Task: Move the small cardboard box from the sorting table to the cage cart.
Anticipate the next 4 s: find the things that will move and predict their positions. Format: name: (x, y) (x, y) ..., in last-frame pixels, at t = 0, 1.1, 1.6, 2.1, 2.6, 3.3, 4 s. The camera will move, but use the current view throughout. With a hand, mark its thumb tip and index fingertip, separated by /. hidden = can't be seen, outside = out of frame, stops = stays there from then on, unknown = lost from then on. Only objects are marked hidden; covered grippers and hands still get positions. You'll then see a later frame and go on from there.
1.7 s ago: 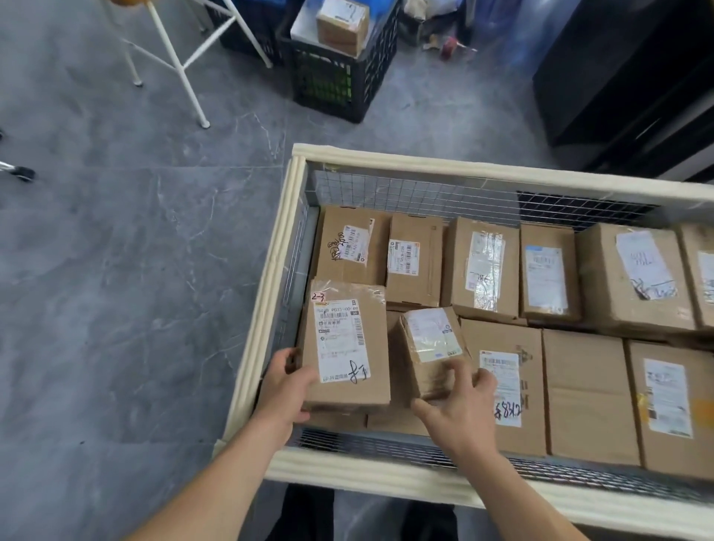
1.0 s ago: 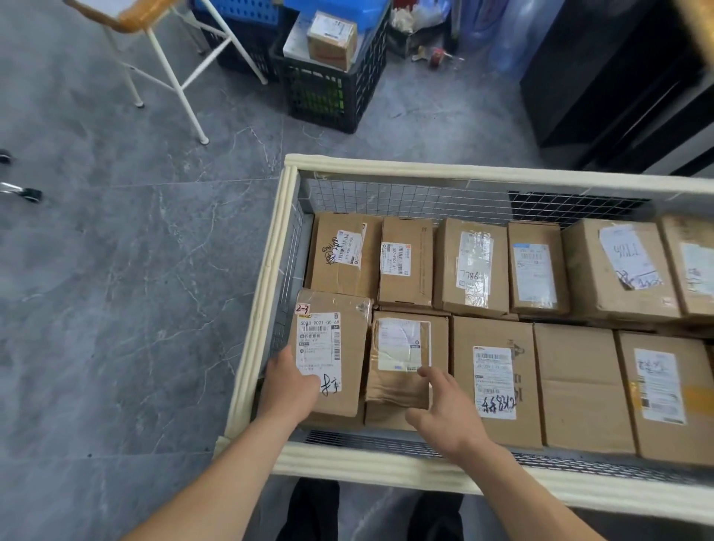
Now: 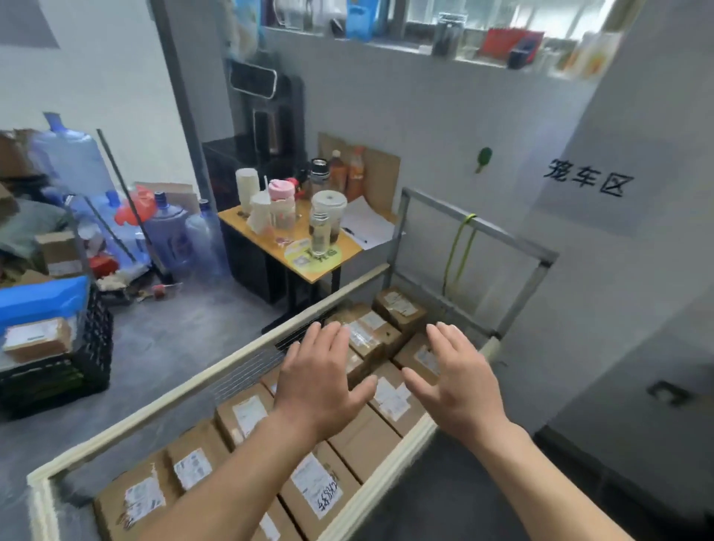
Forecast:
left hand: (376, 376)/(348, 337) outside outside outside outside outside outside
right hand: (404, 371)/(429, 332) outside outside outside outside outside outside

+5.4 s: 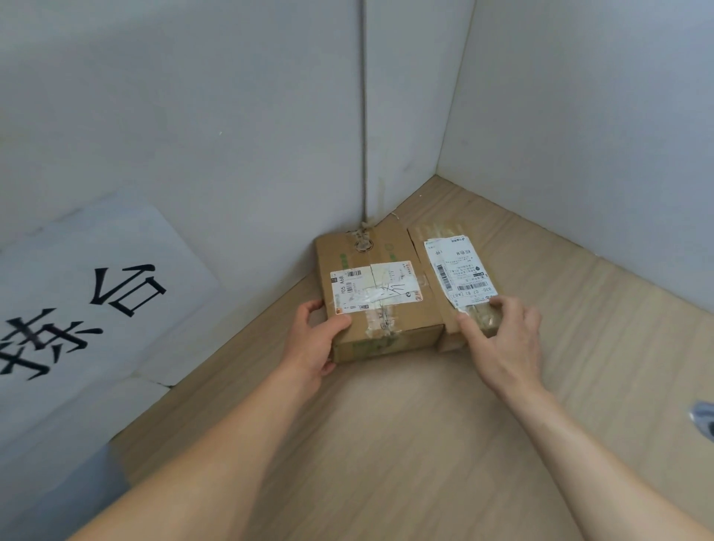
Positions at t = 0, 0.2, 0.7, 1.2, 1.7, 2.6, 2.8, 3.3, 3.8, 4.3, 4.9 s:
wide taped cardboard box with green print: (376, 292) (372, 299) (346, 321) (217, 457) hidden hidden hidden hidden hidden hidden hidden
narrow taped cardboard box with long label: (456, 280) (456, 295) (445, 310) (405, 392) outside hidden hidden hidden hidden hidden hidden
left hand: (351, 320)/(331, 301) (342, 327)/(327, 307) (311, 363)/(294, 335) outside/(126, 488) unknown
right hand: (457, 313)/(489, 299) (486, 313)/(480, 324) (470, 358)/(482, 331) outside/(455, 446) unknown

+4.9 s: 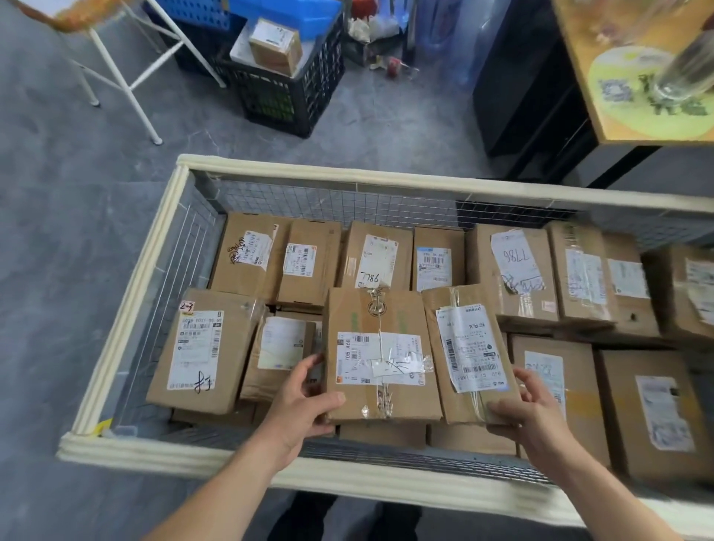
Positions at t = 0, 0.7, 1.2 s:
narrow taped cardboard box with long label: (470, 352) (467, 373) (458, 375)
right hand: (485, 407)/(498, 371) (488, 426)/(492, 394) (482, 420)/(484, 386)

